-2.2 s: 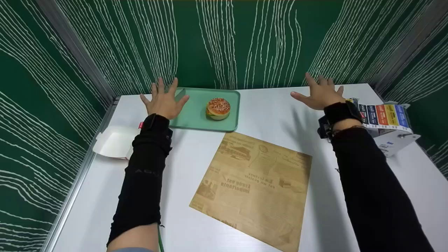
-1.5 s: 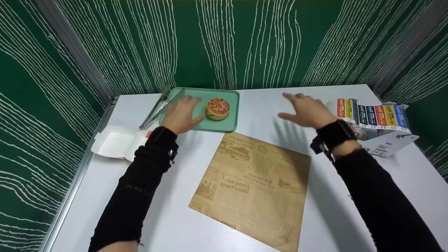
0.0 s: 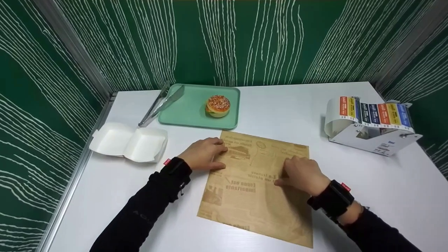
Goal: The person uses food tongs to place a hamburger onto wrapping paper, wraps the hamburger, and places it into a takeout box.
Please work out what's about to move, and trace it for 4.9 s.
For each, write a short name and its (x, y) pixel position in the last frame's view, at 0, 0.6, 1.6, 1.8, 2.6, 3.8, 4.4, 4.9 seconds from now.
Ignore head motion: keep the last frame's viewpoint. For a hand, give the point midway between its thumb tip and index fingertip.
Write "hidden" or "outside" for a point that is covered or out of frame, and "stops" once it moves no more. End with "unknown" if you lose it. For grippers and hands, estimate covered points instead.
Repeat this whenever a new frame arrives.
green plastic tray: (200, 106) (200, 106) (200, 106) (201, 106) (211, 109) (223, 111) stops
sesame bun hamburger: (218, 106) (218, 106) (218, 106) (218, 106) (229, 106) (240, 107) stops
metal food tongs: (160, 105) (160, 105) (160, 105) (160, 105) (160, 105) (171, 104) stops
left hand: (235, 157) (232, 162) (232, 163) (232, 163) (232, 162) (175, 114) (160, 119) (160, 119)
right hand: (290, 179) (289, 166) (252, 127) (246, 125) (263, 122) (278, 123) (280, 127) (280, 127)

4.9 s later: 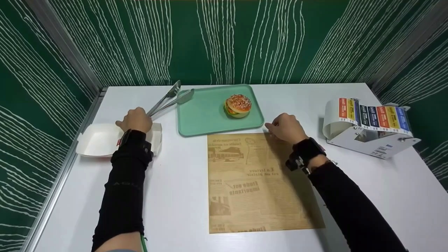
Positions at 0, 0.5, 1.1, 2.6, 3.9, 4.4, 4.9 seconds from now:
metal food tongs: (167, 102) (166, 98) (166, 97) (214, 87) (251, 94) (266, 99) (270, 107)
left hand: (154, 117) (157, 111) (161, 105) (208, 99) (243, 122) (234, 143) (235, 166)
right hand: (278, 128) (279, 128) (279, 127) (251, 105) (250, 101) (270, 102) (278, 109)

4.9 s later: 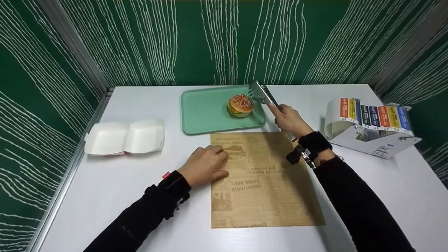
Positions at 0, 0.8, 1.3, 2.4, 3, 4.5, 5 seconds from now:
sesame bun hamburger: (240, 106) (240, 106) (239, 106) (251, 105) (257, 125) (256, 160) (258, 160)
metal food tongs: (272, 106) (266, 115) (265, 116) (281, 116) (292, 134) (297, 166) (299, 166)
right hand: (280, 109) (276, 119) (274, 118) (290, 120) (303, 140) (307, 171) (311, 170)

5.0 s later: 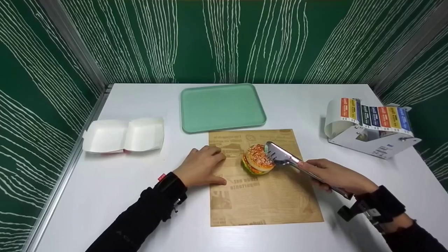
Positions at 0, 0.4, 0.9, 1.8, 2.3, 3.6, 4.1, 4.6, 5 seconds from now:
metal food tongs: (300, 166) (301, 164) (301, 143) (276, 107) (269, 107) (228, 103) (203, 105) (201, 110) (200, 110)
left hand: (235, 169) (235, 169) (235, 169) (243, 151) (245, 134) (218, 123) (202, 126) (199, 132) (197, 132)
right hand: (311, 170) (312, 167) (310, 146) (280, 107) (273, 101) (273, 125) (294, 152) (296, 166) (295, 172)

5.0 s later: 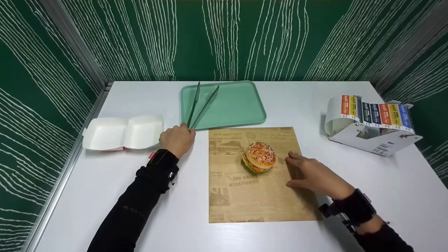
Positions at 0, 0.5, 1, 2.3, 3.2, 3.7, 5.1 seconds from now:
brown printed wrapping paper: (259, 173) (259, 176) (258, 180) (256, 182) (256, 183) (257, 184) (253, 181)
left hand: (197, 129) (216, 136) (220, 145) (248, 148) (268, 164) stops
right hand: (295, 170) (295, 175) (294, 178) (292, 180) (291, 182) (308, 210) (302, 176)

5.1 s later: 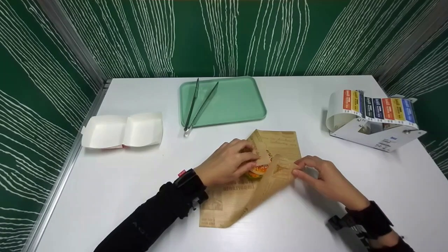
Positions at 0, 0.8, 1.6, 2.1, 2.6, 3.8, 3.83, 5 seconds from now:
right hand: (303, 172) (292, 163) (279, 161) (271, 168) (271, 168) (302, 147) (302, 146) (275, 157)

